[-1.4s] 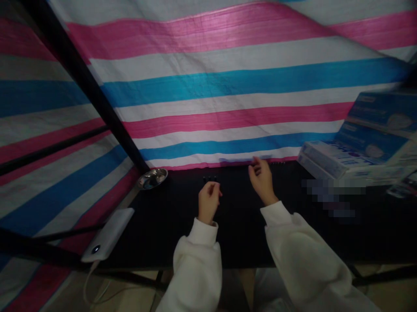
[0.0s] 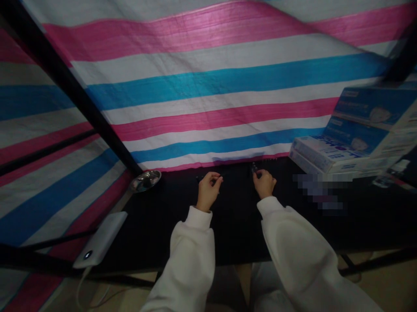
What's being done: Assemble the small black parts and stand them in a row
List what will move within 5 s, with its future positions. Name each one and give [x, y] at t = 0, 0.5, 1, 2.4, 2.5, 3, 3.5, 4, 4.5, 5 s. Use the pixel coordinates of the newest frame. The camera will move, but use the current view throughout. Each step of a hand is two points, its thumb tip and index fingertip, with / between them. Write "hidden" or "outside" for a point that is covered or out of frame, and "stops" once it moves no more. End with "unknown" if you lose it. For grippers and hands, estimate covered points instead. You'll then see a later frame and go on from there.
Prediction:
small black bolt: [256, 173] [225, 178] [224, 180] [219, 188] [219, 189] [219, 180] [214, 181] stops
left hand: [223, 179]/[220, 176] [213, 185]/[210, 183] [215, 187]/[212, 183] [217, 188]/[213, 185] [218, 189]/[215, 186] [200, 183]/[203, 185] [203, 184]/[205, 187] [217, 185]/[219, 187] [249, 181]/[248, 167] [245, 177]/[244, 176]
right hand: [256, 174]/[257, 173] [231, 181]/[228, 178] [232, 181]/[226, 179] [223, 191]/[218, 180] [221, 195]/[217, 190] [219, 183]/[219, 182] [215, 185]/[214, 183] [246, 163]/[246, 158] [255, 173]/[259, 168] [253, 173]/[256, 171]

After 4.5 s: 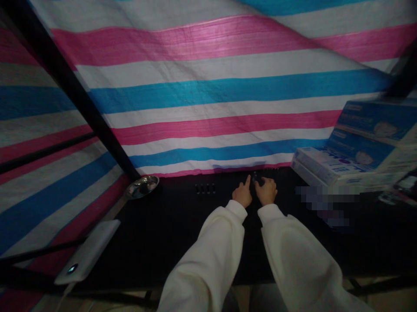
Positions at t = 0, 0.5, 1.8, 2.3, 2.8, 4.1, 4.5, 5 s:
small black bolt: hidden [256, 181] [242, 180] [229, 189] [231, 188] [224, 196] [222, 197] [227, 185]
left hand: [251, 192]/[250, 176] [247, 187]/[245, 186] [218, 193]/[216, 193] [219, 194]/[216, 193] [222, 196]/[219, 195] [224, 198]/[223, 195] [223, 198]/[221, 202] [209, 192]/[212, 196]
right hand: [257, 182]/[261, 178] [255, 182]/[258, 180] [244, 184]/[242, 180] [236, 191]/[230, 185] [237, 190]/[231, 182] [228, 201]/[222, 188] [225, 204]/[219, 194] [227, 188]/[227, 188]

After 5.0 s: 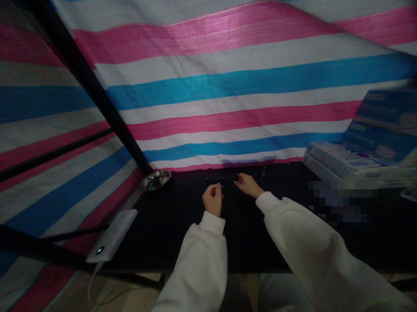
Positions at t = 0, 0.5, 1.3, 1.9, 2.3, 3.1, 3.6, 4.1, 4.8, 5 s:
small black bolt: [237, 179] [228, 181] stops
small black bolt: [264, 172] [264, 172] [264, 172] [265, 169] [265, 170] [245, 180] [242, 185] [241, 187] [238, 179] [235, 180]
left hand: [219, 184]/[222, 188] [221, 185]/[223, 189] [260, 190]/[259, 185] [257, 173]/[259, 173] [257, 174]/[259, 174] [240, 177]/[238, 174] [238, 185]/[239, 181] [241, 187]/[240, 184] [216, 187]/[217, 188] [219, 187]/[220, 189]
right hand: [235, 182]/[236, 181] [229, 186]/[229, 184] [268, 179]/[270, 178] [263, 173]/[264, 170] [264, 172]/[264, 172] [247, 182]/[243, 179] [247, 186]/[240, 180] [242, 189]/[237, 185] [238, 183]/[238, 182] [234, 184]/[235, 183]

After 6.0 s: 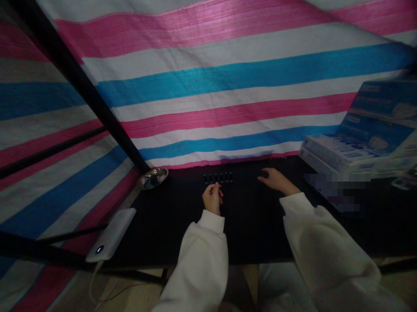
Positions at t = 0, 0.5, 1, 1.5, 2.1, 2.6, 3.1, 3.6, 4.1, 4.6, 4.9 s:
small black bolt: [231, 177] [231, 177] [231, 177] [231, 177] [231, 177] [231, 177] [231, 176] [234, 174] [235, 184] stops
left hand: [219, 183]/[220, 187] [217, 183]/[219, 188] [229, 195]/[229, 196] [227, 193]/[227, 195] [222, 194]/[219, 190] [224, 195]/[220, 190] [219, 189]/[219, 185] [220, 186]/[220, 184] [232, 188]/[231, 185] [234, 190]/[232, 186] [233, 188]/[232, 189]
right hand: [260, 178]/[262, 170] [298, 178]/[306, 167] [259, 190]/[259, 181] unknown

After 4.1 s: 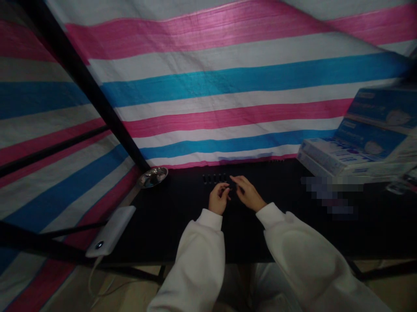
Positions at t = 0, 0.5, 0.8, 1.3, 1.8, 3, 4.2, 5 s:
small black bolt: [233, 185] [235, 187] [234, 187] [234, 189] [238, 181] [256, 167] stops
left hand: [230, 189]/[229, 186] [232, 190]/[230, 187] [231, 188]/[230, 190] [228, 187]/[227, 188] [224, 185]/[221, 186] [231, 190]/[231, 194] stops
right hand: [238, 188]/[230, 178] [239, 183]/[241, 193] [238, 184]/[240, 192] [236, 190]/[237, 188] [244, 183]/[242, 180] [254, 170]/[256, 172] [256, 177]/[256, 174] [225, 182]/[226, 175]

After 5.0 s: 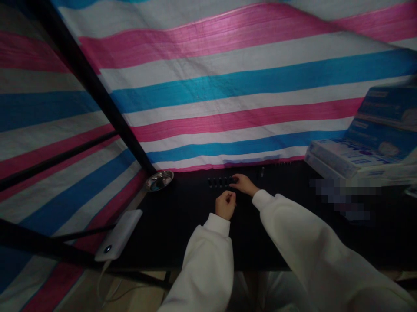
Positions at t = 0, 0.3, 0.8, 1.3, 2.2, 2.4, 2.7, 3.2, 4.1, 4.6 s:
small black bolt: [231, 180] [231, 180] [240, 183] [242, 190] [244, 191] [243, 191] [243, 191] [243, 191] [241, 193] [239, 191]
left hand: [236, 194]/[236, 198] [236, 194]/[236, 198] [238, 191]/[237, 188] [240, 194]/[239, 191] [238, 194]/[238, 192] [237, 192]/[238, 195] [236, 191]/[237, 197] [235, 190]/[236, 196] [232, 190]/[232, 191] [239, 194]/[237, 194]
right hand: [231, 185]/[231, 178] [231, 184]/[232, 183] [246, 184]/[241, 178] [250, 191]/[242, 180] [247, 187]/[250, 196] [247, 187]/[249, 196] [247, 188]/[249, 196] [246, 190]/[246, 192] [244, 196]/[242, 194] [241, 197]/[238, 195]

